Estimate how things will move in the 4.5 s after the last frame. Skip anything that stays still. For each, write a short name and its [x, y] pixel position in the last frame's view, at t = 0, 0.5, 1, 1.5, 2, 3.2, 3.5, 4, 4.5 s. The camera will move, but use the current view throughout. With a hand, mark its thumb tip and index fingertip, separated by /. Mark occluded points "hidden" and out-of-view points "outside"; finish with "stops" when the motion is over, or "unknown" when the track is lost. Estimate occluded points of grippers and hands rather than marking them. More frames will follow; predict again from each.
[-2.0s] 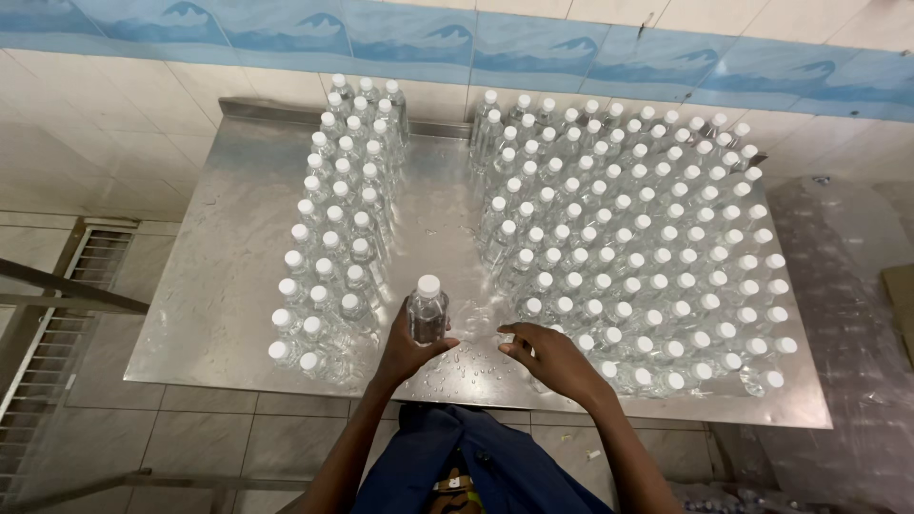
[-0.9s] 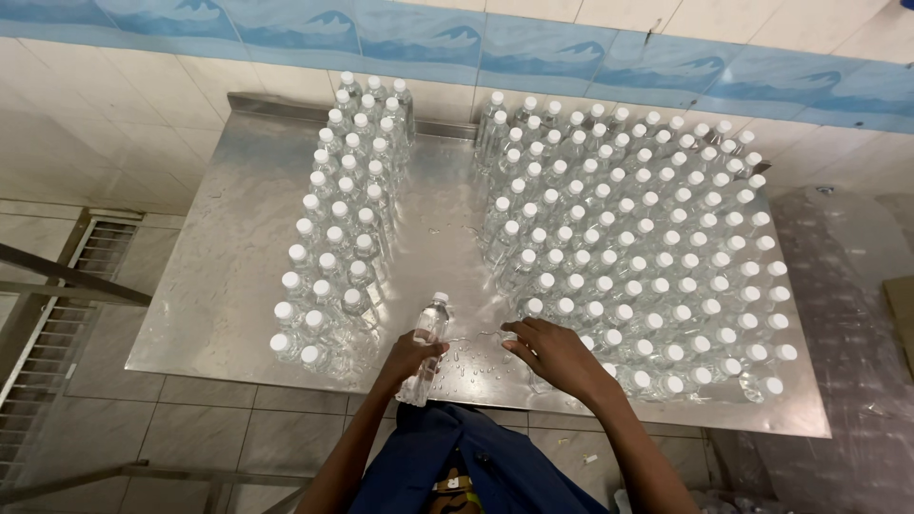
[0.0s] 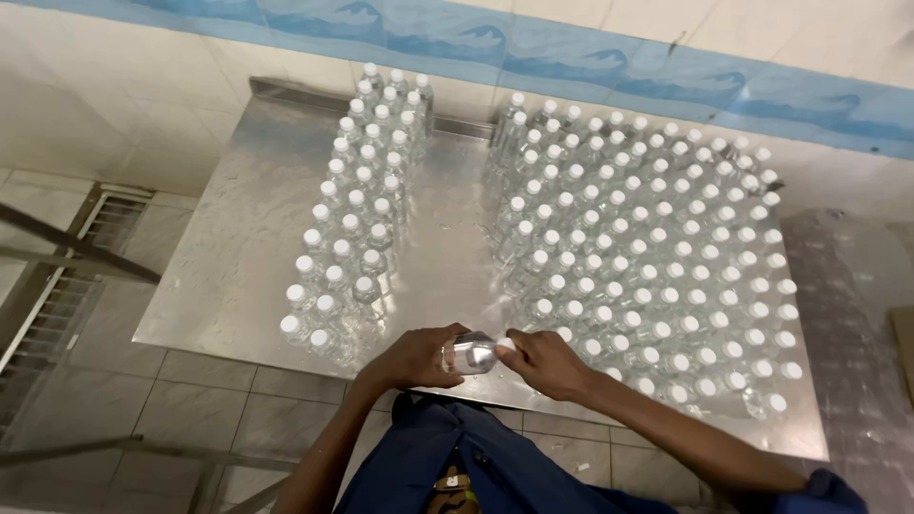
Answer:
clear water bottle with white cap: [464, 354] [468, 412] [449, 363] [445, 380] [407, 355] [356, 328] [359, 321] stops
clear water bottle with white cap: [530, 311] [530, 311] [530, 311] [530, 311] [530, 311] [530, 311] [530, 311] [524, 315] [470, 321]
left hand: [462, 385]/[470, 339] [460, 445]/[489, 414] [461, 357]/[475, 347] [460, 401]/[460, 354] [437, 372]/[419, 336] [377, 352]/[372, 342] [386, 357]/[384, 349] [466, 357]/[458, 338] [485, 343]/[468, 328]
right hand: [499, 355]/[519, 361] [513, 419]/[537, 393] [499, 370]/[518, 390] [481, 374]/[499, 357] [424, 348]/[435, 332] [350, 330]/[363, 306] [461, 329]/[462, 313] [513, 332]/[511, 317] [516, 301]/[528, 269]

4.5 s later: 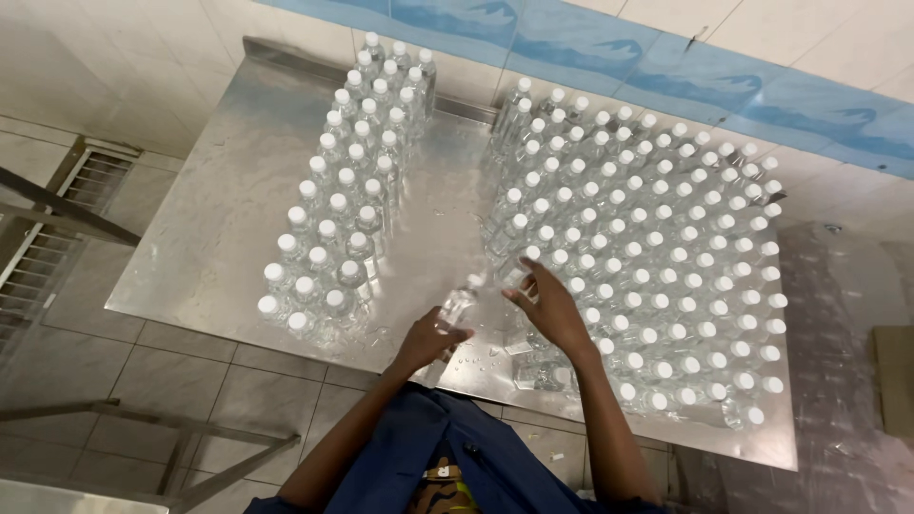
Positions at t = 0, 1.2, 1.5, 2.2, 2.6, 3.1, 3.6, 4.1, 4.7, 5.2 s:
clear water bottle with white cap: [456, 313] [433, 331] [431, 334] [427, 294] [441, 335] [451, 363] [458, 348] [447, 378] [396, 360] [347, 353]
left hand: [470, 335]/[454, 318] [451, 330]/[446, 327] [454, 347]/[443, 328] [447, 318]/[433, 300] [440, 365]/[445, 337] [453, 399]/[466, 373] [459, 374]/[460, 332] [460, 405]/[459, 356] [425, 379]/[399, 336] [332, 332]/[297, 329]
right hand: [505, 296]/[520, 263] [479, 298]/[462, 295] [449, 282]/[437, 279] [475, 284]/[473, 267] [476, 334]/[489, 315] [487, 365]/[509, 343] [502, 322]/[517, 358] [485, 341]/[503, 357] [398, 350]/[404, 336] [350, 366]/[346, 350]

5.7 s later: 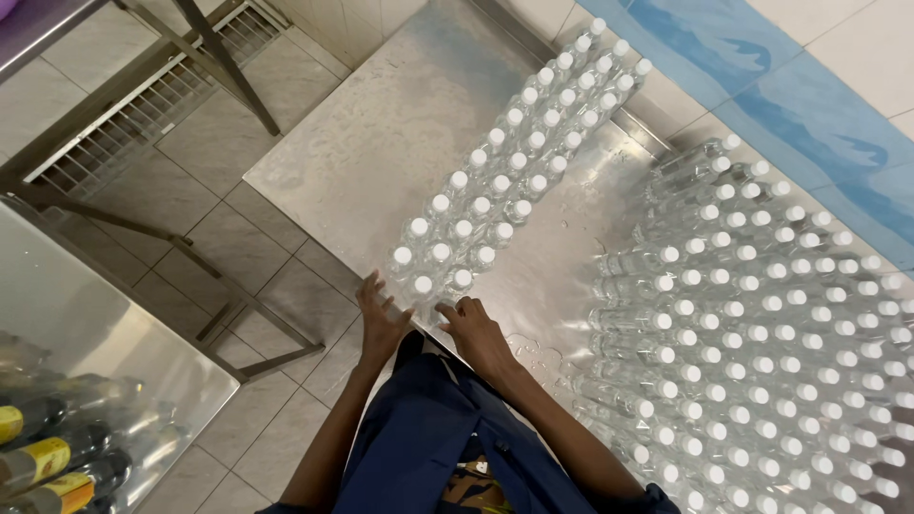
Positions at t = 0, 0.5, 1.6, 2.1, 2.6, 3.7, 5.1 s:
left hand: [415, 307]/[375, 271] [426, 311]/[381, 249] [442, 330]/[384, 277] [429, 323]/[380, 291] [420, 321]/[383, 288] [396, 302]/[371, 272] [392, 283]/[377, 255]
right hand: [441, 326]/[439, 311] [436, 328]/[461, 300] [484, 348]/[510, 322] [437, 319]/[453, 301] [426, 325]/[452, 312] [419, 323]/[447, 306] [419, 322]/[443, 301]

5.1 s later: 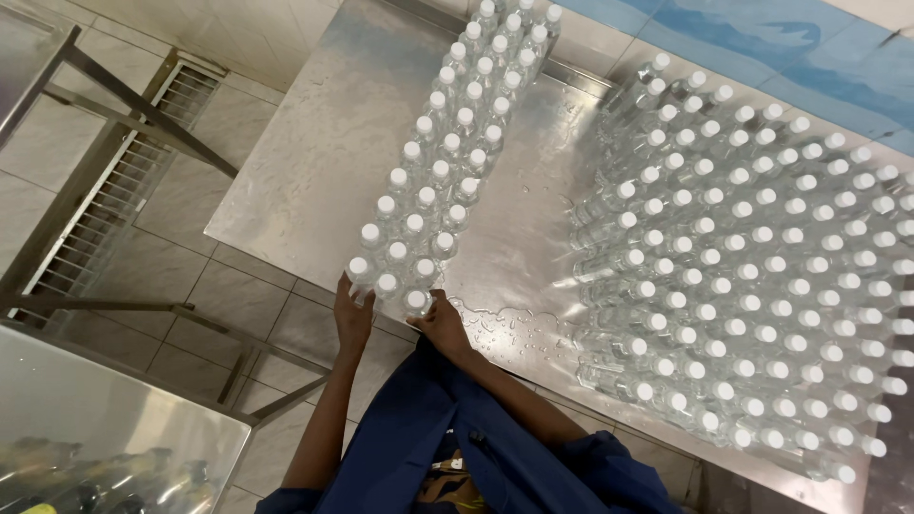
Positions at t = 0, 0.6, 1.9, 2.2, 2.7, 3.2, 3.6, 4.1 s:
clear water bottle with white cap: hidden hidden [574, 226] [584, 281] [514, 299] [525, 297] [556, 286] [512, 295]
left hand: [371, 289]/[349, 267] [419, 367]/[401, 380] [537, 311]/[527, 270] [585, 328]/[582, 284] [531, 303]/[523, 296] [539, 307]/[535, 293] [566, 334]/[559, 274] [536, 294]/[525, 292]
right hand: [406, 320]/[426, 294] [600, 340]/[601, 326] [596, 228]/[596, 212] [614, 262]/[609, 239] [663, 330]/[657, 309] [642, 325]/[636, 305] [633, 321]/[624, 298] [624, 327]/[618, 299]

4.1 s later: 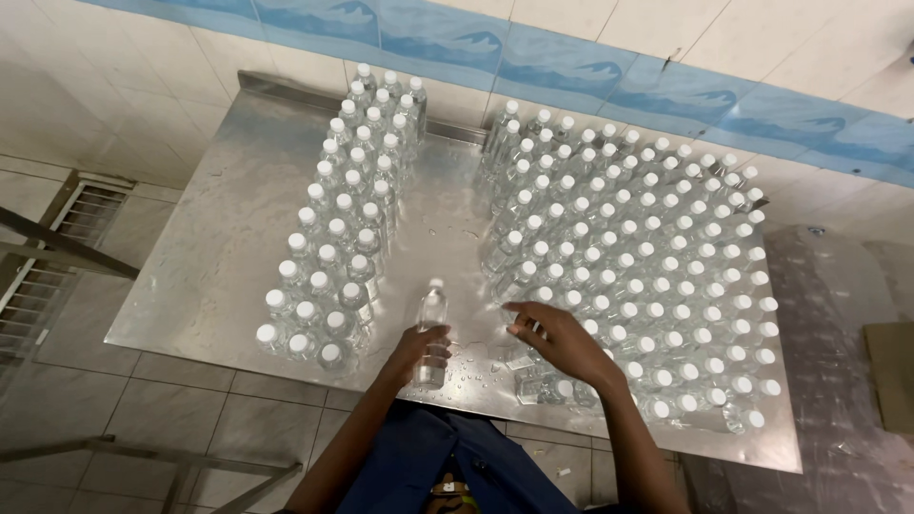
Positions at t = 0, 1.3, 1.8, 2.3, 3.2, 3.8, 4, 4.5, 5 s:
clear water bottle with white cap: [430, 334] [479, 357] [485, 380] [501, 403] [494, 359] [468, 224] [446, 166] [433, 117] [436, 120]
left hand: [450, 327]/[444, 328] [474, 392]/[481, 343] [481, 411]/[490, 366] [490, 434]/[519, 375] [484, 360]/[507, 341] [477, 300]/[432, 251] [462, 329]/[438, 295] [457, 342]/[444, 316] [468, 353]/[459, 327]
right hand: [511, 332]/[505, 309] [513, 337]/[535, 345] [523, 365]/[543, 363] [542, 394]/[557, 389] [537, 360]/[562, 379] [461, 211]/[473, 213] [447, 151]/[458, 146] [433, 104]/[439, 97] [505, 123]/[509, 117]

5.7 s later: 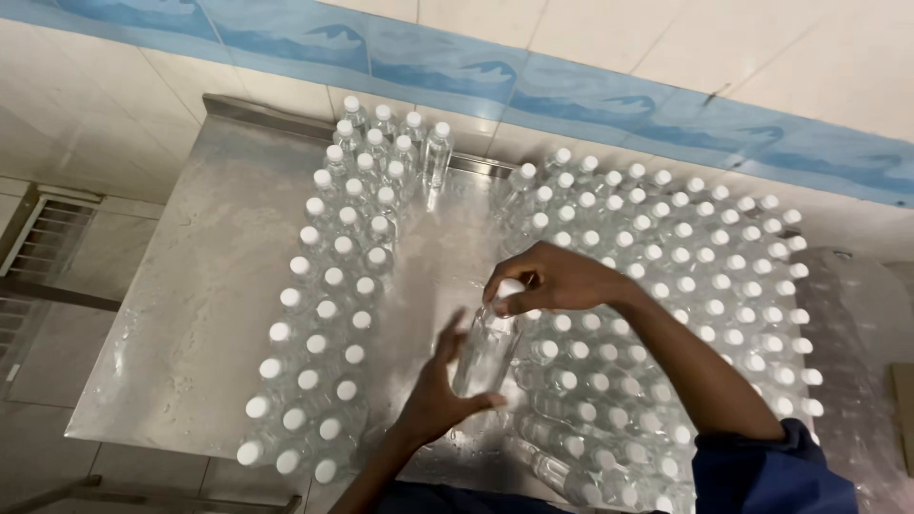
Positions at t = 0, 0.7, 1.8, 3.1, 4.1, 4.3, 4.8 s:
clear water bottle with white cap: [488, 347] [447, 404] [466, 396] [526, 508] [518, 455] [497, 415] [455, 263]
left hand: [508, 403]/[461, 308] [473, 404]/[459, 387] [490, 432]/[461, 380] outside/[539, 471] [514, 498]/[506, 432] [491, 430]/[492, 388] [473, 395]/[434, 343]
right hand: [498, 309]/[488, 305] [590, 425]/[576, 399] [551, 418]/[539, 366] [563, 513]/[572, 464] [558, 409]/[578, 450] [543, 375]/[573, 411] [445, 245]/[458, 239]

